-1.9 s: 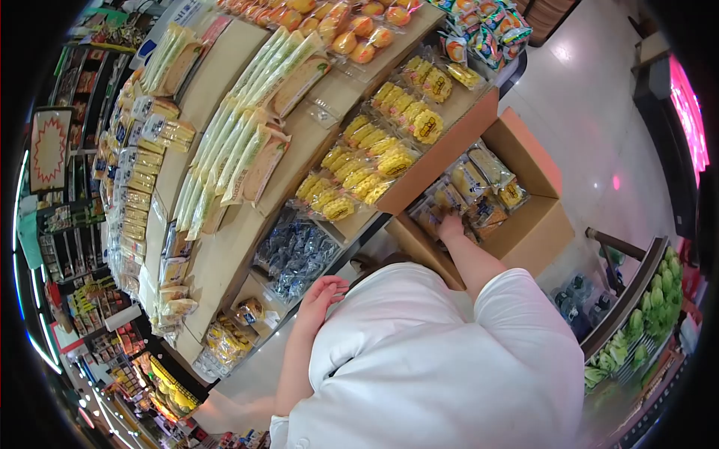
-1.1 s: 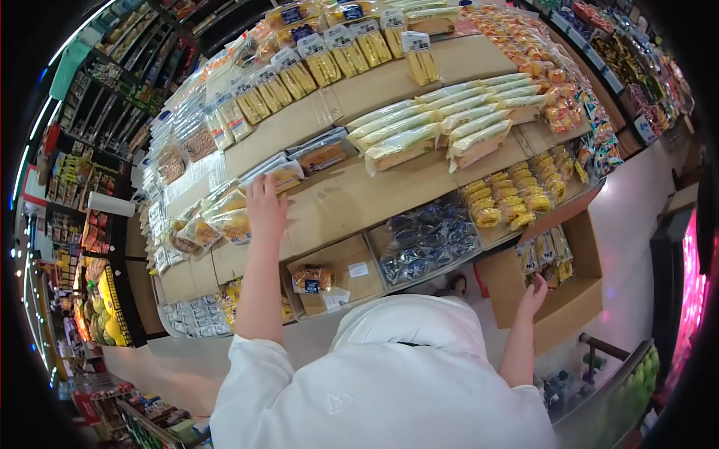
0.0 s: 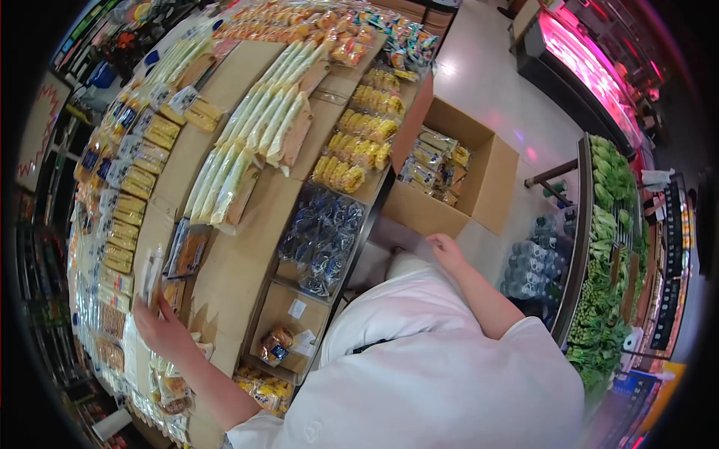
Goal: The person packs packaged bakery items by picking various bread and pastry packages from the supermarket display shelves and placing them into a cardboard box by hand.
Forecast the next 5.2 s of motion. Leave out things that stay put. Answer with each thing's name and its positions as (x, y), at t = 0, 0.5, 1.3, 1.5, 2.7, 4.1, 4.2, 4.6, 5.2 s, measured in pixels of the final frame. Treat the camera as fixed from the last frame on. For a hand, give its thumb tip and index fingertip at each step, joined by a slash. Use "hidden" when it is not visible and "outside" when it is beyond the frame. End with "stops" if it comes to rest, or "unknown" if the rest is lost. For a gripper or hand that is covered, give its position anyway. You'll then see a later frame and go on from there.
yellow cake packet with blue and white label: (151, 276) (384, 195) (380, 197) (381, 201) (397, 201) (419, 168) stops
yellow cake packet with blue and white label: (145, 273) (419, 179) (419, 168) (420, 167) (445, 127) hidden hidden hidden hidden
left hand: (155, 296)/(140, 292) (406, 198)/(396, 186) (395, 181)/(383, 179) (397, 184)/(384, 182) (416, 173)/(412, 172) (407, 194)/(407, 193) (405, 196)/(406, 194) (399, 209)/(401, 208) (348, 270)/(345, 266)
right hand: (432, 244)/(427, 240) (425, 200)/(406, 177) (434, 174)/(431, 166) (434, 172)/(431, 164) (439, 167)/(427, 166) (428, 185)/(428, 182) (421, 200)/(417, 204) (418, 198)/(415, 200) (467, 192)/(463, 189)

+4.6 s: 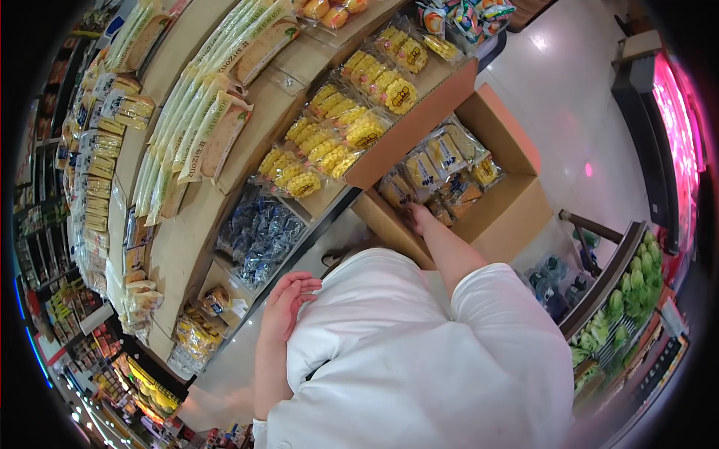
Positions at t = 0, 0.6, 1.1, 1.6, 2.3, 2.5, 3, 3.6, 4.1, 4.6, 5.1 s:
small dark snack packet: hidden hidden hidden (231, 265) (367, 276) (426, 223) (418, 215) (416, 227) hidden hidden hidden
small dark snack packet: hidden hidden hidden hidden hidden hidden (255, 267) (246, 267) (271, 348) (303, 335) (434, 219)
small dark snack packet with striped wrapper: hidden hidden hidden hidden hidden hidden hidden hidden (231, 306) (231, 306) (245, 274)
left hand: (297, 283)/(308, 275) (256, 295)/(257, 288) (250, 293)/(244, 279) (241, 274)/(238, 273) (336, 294)/(344, 291) (322, 267)/(323, 256) (263, 280)/(253, 268) (253, 279)/(250, 276) (265, 350)/(262, 347) (262, 344)/(261, 339) (250, 287)/(237, 275)
right hand: (406, 203)/(403, 204) (445, 249)/(443, 241) (384, 321)/(382, 321) (390, 291)/(388, 287) (376, 293)/(366, 267) (434, 232)/(429, 211) (421, 214)/(420, 201) (435, 215)/(433, 207) (281, 358)/(263, 341) (314, 340)/(305, 329) (444, 229)/(441, 212)

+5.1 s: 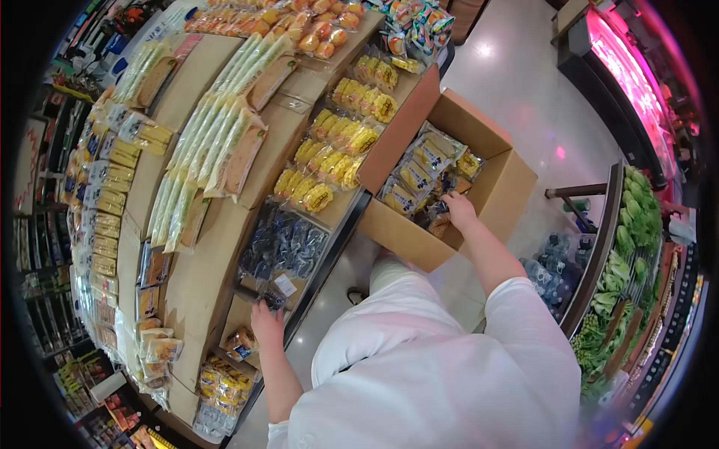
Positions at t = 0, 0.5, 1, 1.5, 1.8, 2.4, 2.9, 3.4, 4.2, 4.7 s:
small dark snack packet: (438, 208) (433, 193) hidden hidden hidden hidden hidden hidden hidden hidden
small dark snack packet with striped wrapper: (272, 299) (272, 294) (290, 321) (315, 334) (322, 306) (331, 265) (333, 268) (328, 273) (350, 296) (426, 256)
small dark snack packet with teal label: hidden hidden hidden hidden hidden hidden (424, 212) (423, 213) (353, 309) (419, 258)
left hand: (279, 311)/(264, 301) (275, 307)/(273, 305) (272, 332)/(276, 331) (295, 338)/(298, 340) (300, 316)/(303, 317) (311, 279)/(313, 278) (313, 280)/(316, 280) (309, 286)/(312, 286) (328, 310)/(336, 312) (312, 357)/(311, 355)
right hand: (449, 214)/(442, 200) (434, 200)/(430, 194) (357, 309)/(348, 285) (409, 254)/(403, 254) (447, 203)/(443, 211) (433, 202)/(430, 210) (419, 202)/(425, 205) (427, 211)/(421, 206) (365, 313)/(356, 287) (420, 264)/(437, 253)

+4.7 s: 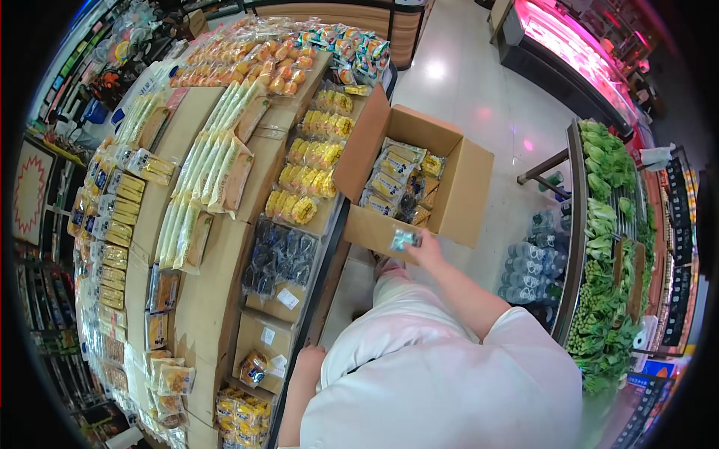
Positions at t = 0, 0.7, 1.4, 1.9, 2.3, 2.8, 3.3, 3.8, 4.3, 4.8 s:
small dark snack packet with striped wrapper: (407, 237) (418, 178) (416, 179) hidden hidden hidden hidden hidden hidden hidden
small dark snack packet with teal label: (401, 241) (417, 182) (415, 182) hidden hidden hidden hidden hidden hidden hidden
left hand: (324, 360)/(323, 359) (346, 300)/(351, 292) (340, 298)/(345, 290) (337, 300)/(342, 291) (338, 304)/(343, 293) (304, 343)/(312, 333) unknown
right hand: (403, 246)/(417, 234) (417, 185)/(420, 178) (412, 191)/(419, 175) (403, 177)/(414, 161) (400, 179)/(405, 164) (397, 257)/(390, 245) (424, 304)/(424, 300) (410, 298)/(411, 296) (415, 306)/(416, 305) (414, 296)/(414, 293)

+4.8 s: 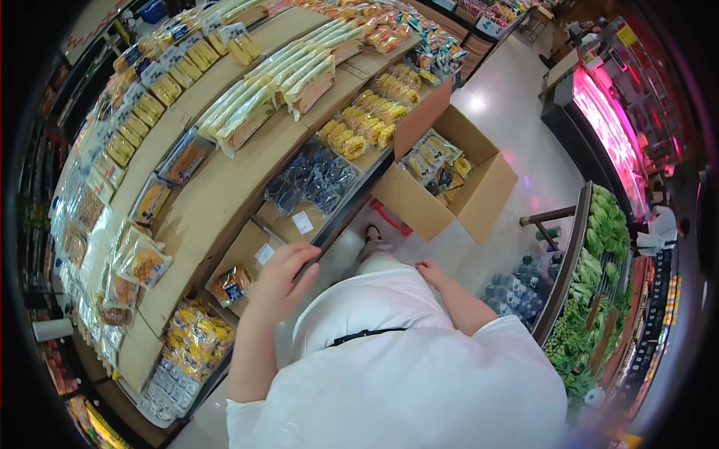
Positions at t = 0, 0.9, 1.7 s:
flat toast bread package with pale green edge: (312, 88) (318, 84) (323, 126)
left hand: (314, 267)/(317, 253) (320, 85)/(299, 83) (310, 133)/(299, 128)
right hand: (418, 267)/(417, 265) (397, 178)/(391, 178) (378, 172)/(368, 169)

